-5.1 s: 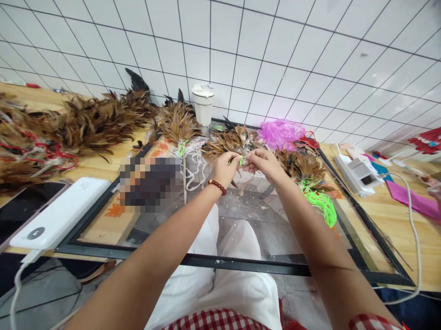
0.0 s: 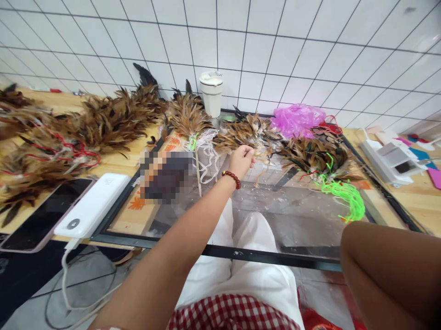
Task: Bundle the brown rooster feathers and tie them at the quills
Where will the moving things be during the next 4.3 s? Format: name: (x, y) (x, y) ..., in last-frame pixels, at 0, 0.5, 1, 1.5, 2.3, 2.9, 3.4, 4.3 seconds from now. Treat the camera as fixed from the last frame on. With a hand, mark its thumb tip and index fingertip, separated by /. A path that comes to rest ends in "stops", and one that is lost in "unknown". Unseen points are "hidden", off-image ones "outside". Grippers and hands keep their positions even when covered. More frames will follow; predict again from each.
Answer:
left hand: (256, 152)/(256, 154) (246, 148)/(245, 145) (247, 148)/(248, 146) (252, 150)/(253, 152) (247, 145)/(249, 147) (248, 145)/(249, 147) (264, 152)/(264, 154) (254, 145)/(254, 147)

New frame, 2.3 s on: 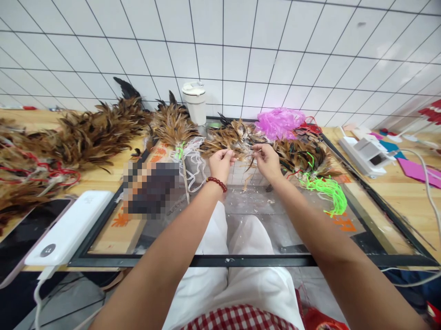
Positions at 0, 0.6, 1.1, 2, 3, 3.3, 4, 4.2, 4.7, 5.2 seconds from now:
small bunch of brown feathers: (233, 152) (233, 151) (243, 150) (239, 150) (244, 154) (241, 153) (232, 151) (233, 150) (240, 151) (240, 151)
left hand: (232, 151)/(234, 153) (232, 151)/(234, 152) (248, 157)/(248, 159) (238, 151)/(238, 152) (252, 160)/(250, 164) (245, 155)/(245, 157) (234, 148)/(233, 151) (235, 151)/(236, 153) (241, 157)/(244, 160) (237, 155)/(239, 157)
right hand: (255, 153)/(251, 149) (248, 150)/(249, 152) (245, 152)/(246, 153) (252, 150)/(254, 150) (246, 152)/(245, 157) (240, 163)/(245, 143) (244, 166)/(243, 168) (247, 164)/(244, 164) (250, 159)/(249, 159) (248, 161)/(247, 161)

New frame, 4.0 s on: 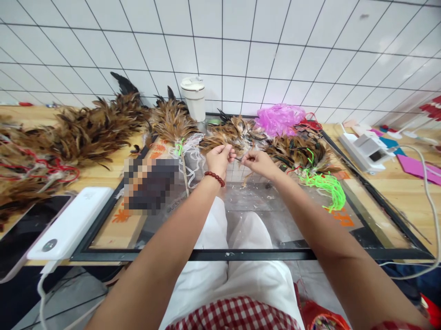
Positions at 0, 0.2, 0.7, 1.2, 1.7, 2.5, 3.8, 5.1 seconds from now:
small bunch of brown feathers: (232, 148) (232, 146) (239, 148) (239, 147) (242, 149) (237, 144) (242, 146) (246, 149)
left hand: (233, 144)/(232, 147) (234, 147)/(235, 149) (240, 153)/(244, 157) (237, 152)/(238, 153) (240, 158)/(244, 161) (239, 147)/(238, 151) (242, 151)/(242, 153) (250, 158)/(251, 162)
right hand: (243, 163)/(242, 164) (246, 160)/(243, 161) (250, 155)/(248, 155) (248, 157)/(247, 158) (249, 156)/(248, 155) (253, 142)/(251, 145) (248, 147)/(250, 152) (247, 151)/(251, 156)

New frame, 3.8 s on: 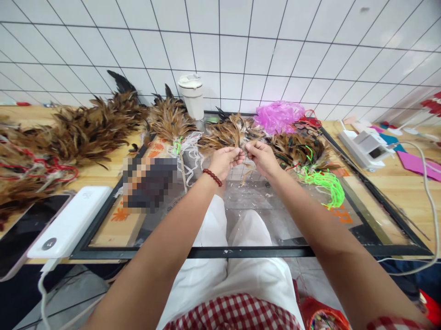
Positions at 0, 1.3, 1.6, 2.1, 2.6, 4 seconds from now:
left hand: (240, 149)/(241, 151) (248, 156)/(249, 160) (249, 156)/(247, 160) (236, 146)/(237, 149) (243, 154)/(243, 158) (240, 153)/(239, 157)
right hand: (246, 144)/(248, 150) (245, 149)/(249, 154) (244, 148)/(250, 155) (244, 159)/(249, 162) (241, 149)/(245, 153) (244, 168)/(242, 169)

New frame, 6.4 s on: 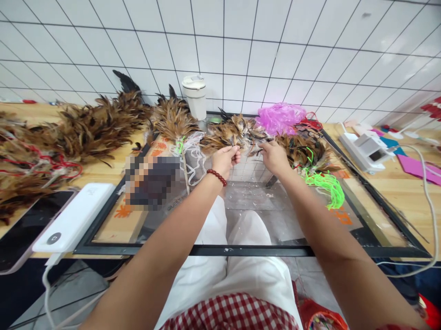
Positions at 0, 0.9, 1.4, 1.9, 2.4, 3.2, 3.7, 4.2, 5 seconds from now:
left hand: (239, 147)/(240, 148) (239, 147)/(240, 149) (242, 150)/(241, 153) (237, 148)/(237, 151) (240, 153)/(241, 155) (245, 156)/(244, 160) (240, 150)/(239, 154) (243, 150)/(242, 152) (243, 150)/(243, 153)
right hand: (263, 151)/(257, 146) (248, 150)/(254, 146) (246, 156)/(243, 141) (250, 155)/(250, 155) (249, 155)/(245, 152) (248, 152)/(246, 153) (259, 162)/(257, 164) (251, 144)/(253, 149) (256, 157)/(247, 152)

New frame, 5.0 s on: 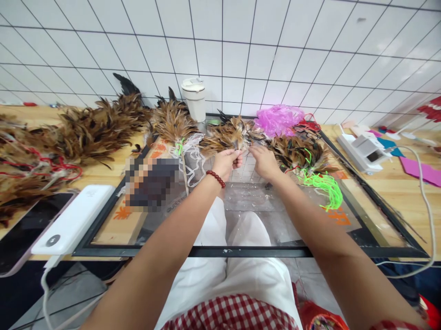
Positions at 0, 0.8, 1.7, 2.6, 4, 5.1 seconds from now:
small bunch of brown feathers: (238, 145) (232, 142) (247, 147) (246, 147) (205, 135) (234, 136)
loose pile of brown feathers: (231, 134) (231, 134) (231, 134) (231, 134) (237, 139) (242, 138)
left hand: (242, 151)/(242, 154) (237, 148)/(237, 151) (248, 156)/(248, 158) (250, 157)/(251, 162) (210, 140)/(214, 145) (236, 144)/(239, 149)
right hand: (255, 159)/(246, 153) (261, 149)/(259, 152) (247, 146)/(249, 149) (246, 148)/(252, 155) (255, 156)/(246, 152) (255, 148)/(257, 151)

